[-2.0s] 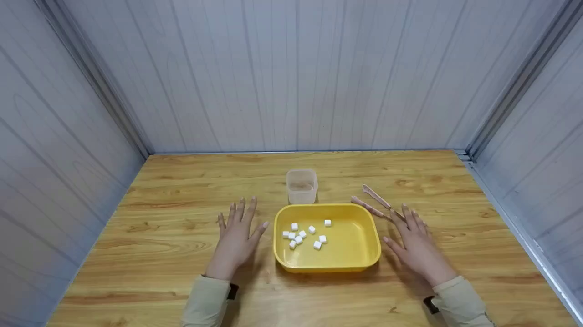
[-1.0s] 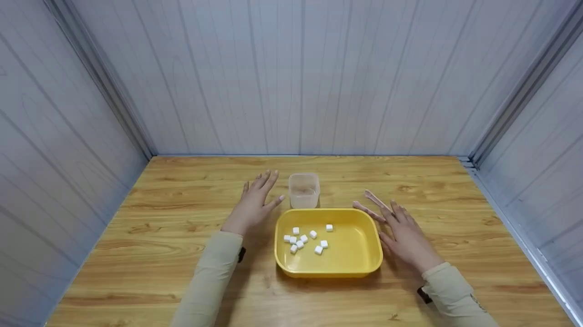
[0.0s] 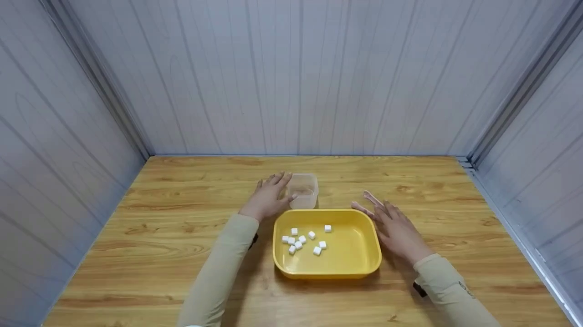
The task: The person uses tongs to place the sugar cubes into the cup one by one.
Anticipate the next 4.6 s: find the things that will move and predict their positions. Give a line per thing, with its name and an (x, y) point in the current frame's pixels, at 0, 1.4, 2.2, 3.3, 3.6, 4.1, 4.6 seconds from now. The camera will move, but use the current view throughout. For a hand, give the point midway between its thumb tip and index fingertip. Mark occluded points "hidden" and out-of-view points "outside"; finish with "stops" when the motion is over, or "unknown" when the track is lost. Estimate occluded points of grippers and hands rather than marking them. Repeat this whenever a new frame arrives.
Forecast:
pink tongs: (375, 209) (375, 209) (375, 209) (374, 209) (378, 210) (383, 212) (387, 210)
right hand: (371, 216) (364, 208) (364, 203) (374, 210) (377, 210) (380, 206) (383, 205)

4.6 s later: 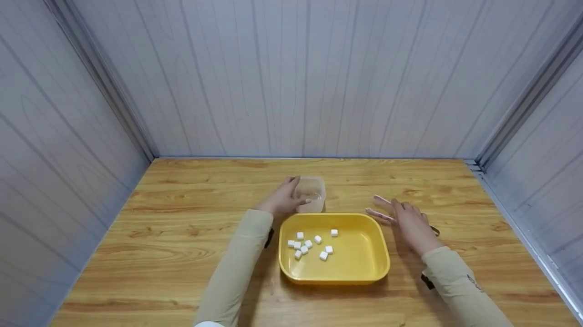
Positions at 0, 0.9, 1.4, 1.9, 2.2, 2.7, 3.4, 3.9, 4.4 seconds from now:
pink tongs: (395, 215) (400, 206) (391, 212) (382, 218) (377, 222) (367, 232) (362, 238) stops
right hand: (391, 209) (394, 204) (381, 210) (371, 217) (366, 221) (355, 233) (349, 239) stops

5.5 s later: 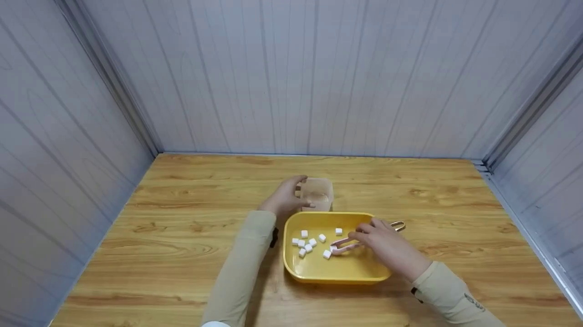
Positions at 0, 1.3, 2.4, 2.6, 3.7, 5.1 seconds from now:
pink tongs: (365, 237) (369, 229) (366, 195) (363, 193) (357, 188) (358, 195)
white sugar cube: (333, 248) (334, 236) (330, 198) (329, 196) (325, 190) hidden
right hand: (355, 239) (357, 230) (353, 196) (351, 193) (346, 186) (345, 196)

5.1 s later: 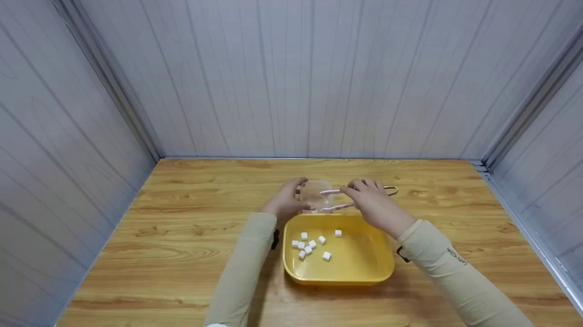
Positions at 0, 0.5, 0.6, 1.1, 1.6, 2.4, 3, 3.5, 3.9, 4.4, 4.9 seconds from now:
pink tongs: (356, 196) (345, 206) (343, 209) (333, 224) (327, 235) (327, 237) (326, 239) (327, 239) (327, 239) (329, 239) (336, 231)
right hand: (344, 197) (333, 209) (330, 213) (324, 226) (317, 238) (318, 240) (316, 244) (317, 247) (317, 249) (321, 246) (327, 237)

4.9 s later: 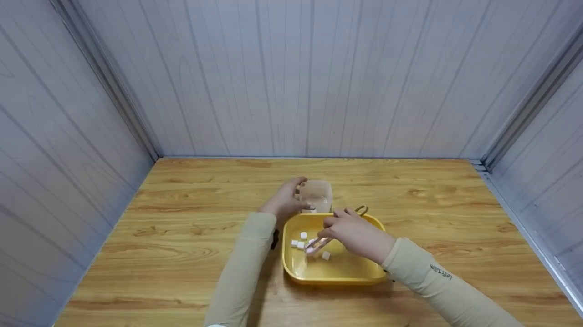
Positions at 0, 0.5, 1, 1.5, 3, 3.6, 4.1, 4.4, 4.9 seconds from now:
pink tongs: (335, 231) (342, 216) (348, 201) (350, 188) (354, 189) (354, 190) (357, 191) (357, 191) (358, 197)
white sugar cube: (310, 251) (315, 233) (318, 216) (319, 199) (309, 201) stops
right hand: (326, 236) (330, 222) (335, 206) (339, 191) (343, 189) (343, 190) (345, 191) (345, 192) (347, 199)

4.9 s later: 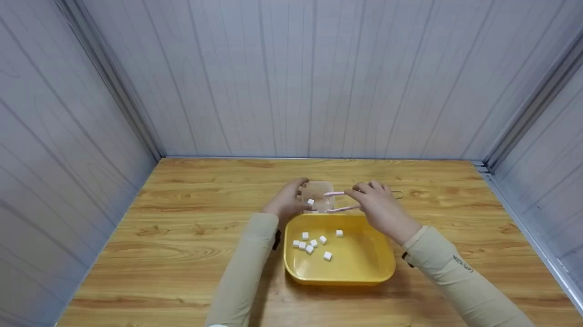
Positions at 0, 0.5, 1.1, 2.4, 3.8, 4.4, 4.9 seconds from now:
pink tongs: (360, 198) (359, 215) (358, 227) (353, 238) (357, 239) (362, 232) (362, 215)
white sugar cube: (328, 256) (328, 256) (328, 256) (328, 256) (331, 257) (334, 249) (333, 231)
right hand: (349, 199) (348, 216) (348, 228) (343, 242) (345, 245) (352, 235) (351, 221)

